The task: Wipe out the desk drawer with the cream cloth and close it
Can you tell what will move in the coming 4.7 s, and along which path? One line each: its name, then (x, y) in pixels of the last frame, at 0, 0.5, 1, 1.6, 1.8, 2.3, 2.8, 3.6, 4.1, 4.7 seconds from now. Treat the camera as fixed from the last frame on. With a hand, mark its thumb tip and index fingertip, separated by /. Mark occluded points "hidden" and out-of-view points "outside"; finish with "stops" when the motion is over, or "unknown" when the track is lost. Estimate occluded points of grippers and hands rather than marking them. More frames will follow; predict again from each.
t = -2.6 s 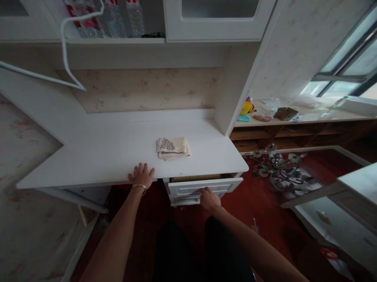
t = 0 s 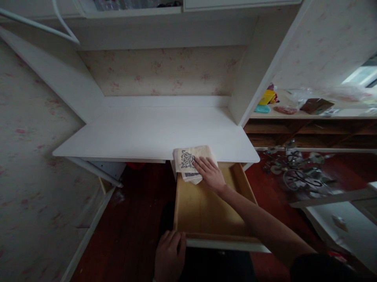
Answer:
cream printed cloth: (195, 163) (197, 179) (197, 179) (223, 186) (225, 199) (216, 207) (196, 195) (220, 178) (227, 206) (196, 206)
left hand: (182, 234)/(185, 242) (180, 233)/(185, 232) (181, 234)/(185, 230) (183, 231)/(185, 233) stops
right hand: (203, 173)/(194, 163) (197, 193)/(191, 179) (192, 183)/(188, 177) (220, 192)/(217, 183) (223, 206)/(218, 196) (211, 220)/(206, 205) (187, 204)/(184, 191) (219, 184)/(214, 174) (230, 219)/(221, 206) (190, 229)/(185, 205)

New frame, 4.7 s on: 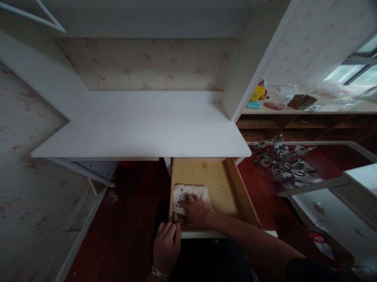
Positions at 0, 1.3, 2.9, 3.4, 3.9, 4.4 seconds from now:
cream printed cloth: (191, 203) (217, 181) (192, 173) (215, 180) (218, 202) (191, 200)
right hand: (185, 225)/(180, 203) (217, 195)/(210, 185) (185, 185)/(185, 170) (216, 195)/(210, 186) (224, 216)/(212, 208) (183, 216)/(179, 203)

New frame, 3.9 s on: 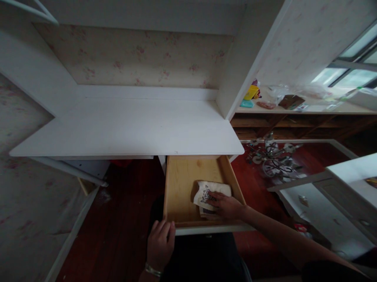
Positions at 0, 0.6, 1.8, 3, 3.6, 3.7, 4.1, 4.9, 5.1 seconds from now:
cream printed cloth: (212, 198) (185, 198) (211, 181) (184, 180) (205, 171) (209, 171) (214, 194) (185, 201) (184, 186)
right hand: (218, 211)/(206, 204) (177, 213)/(173, 200) (214, 195)/(207, 188) (178, 193)/(175, 180) (203, 181)/(200, 171) (208, 182)/(204, 173) (217, 210)/(210, 197) (181, 218)/(176, 202) (178, 198)/(175, 186)

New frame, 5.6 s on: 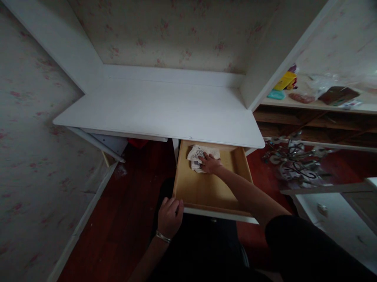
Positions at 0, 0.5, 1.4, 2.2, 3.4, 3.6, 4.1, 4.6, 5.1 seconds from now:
cream printed cloth: (203, 158) (224, 179) (194, 173) (194, 159) (229, 198) (219, 194) (185, 169) (188, 157) (195, 154)
right hand: (201, 165)/(199, 157) (224, 189)/(218, 178) (189, 185)/(185, 171) (194, 163)/(188, 163) (232, 204)/(225, 202) (224, 203)/(217, 201) (182, 169)/(180, 165) (188, 161)/(185, 156) (197, 156)/(192, 158)

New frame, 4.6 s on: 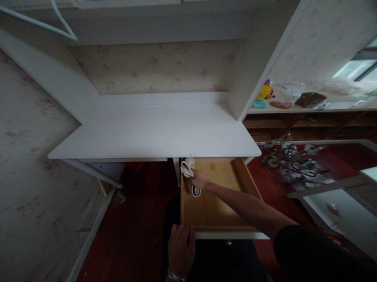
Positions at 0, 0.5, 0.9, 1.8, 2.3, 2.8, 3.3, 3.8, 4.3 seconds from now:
cream printed cloth: (191, 175) (197, 170) (226, 169) (227, 213) (189, 181) (192, 175) (200, 170) (231, 174) (239, 214)
left hand: (189, 230)/(194, 231) (190, 229)/(194, 231) (191, 228)/(193, 235) (191, 229)/(193, 236) (189, 230)/(193, 232) (190, 229)/(193, 234) (190, 229)/(193, 231) (192, 229)/(193, 236) (192, 229)/(193, 239)
right hand: (191, 180)/(188, 174) (199, 173)/(195, 175) (226, 173)/(221, 172) (232, 220)/(227, 218) (186, 180)/(185, 178) (195, 181)/(188, 174) (202, 173)/(199, 172) (236, 180)/(234, 182) (248, 219)/(243, 217)

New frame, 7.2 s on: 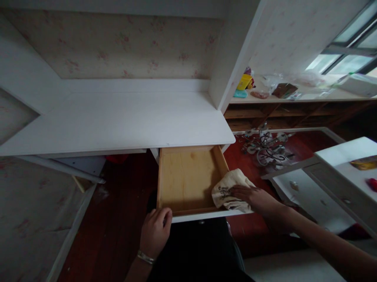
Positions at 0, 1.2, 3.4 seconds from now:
cream printed cloth: (233, 190) (230, 194) (155, 169)
left hand: (170, 213)/(171, 213) (170, 215)/(170, 215) (152, 226)/(153, 218)
right hand: (249, 199)/(230, 197) (238, 198)/(224, 192) (166, 177)/(159, 174)

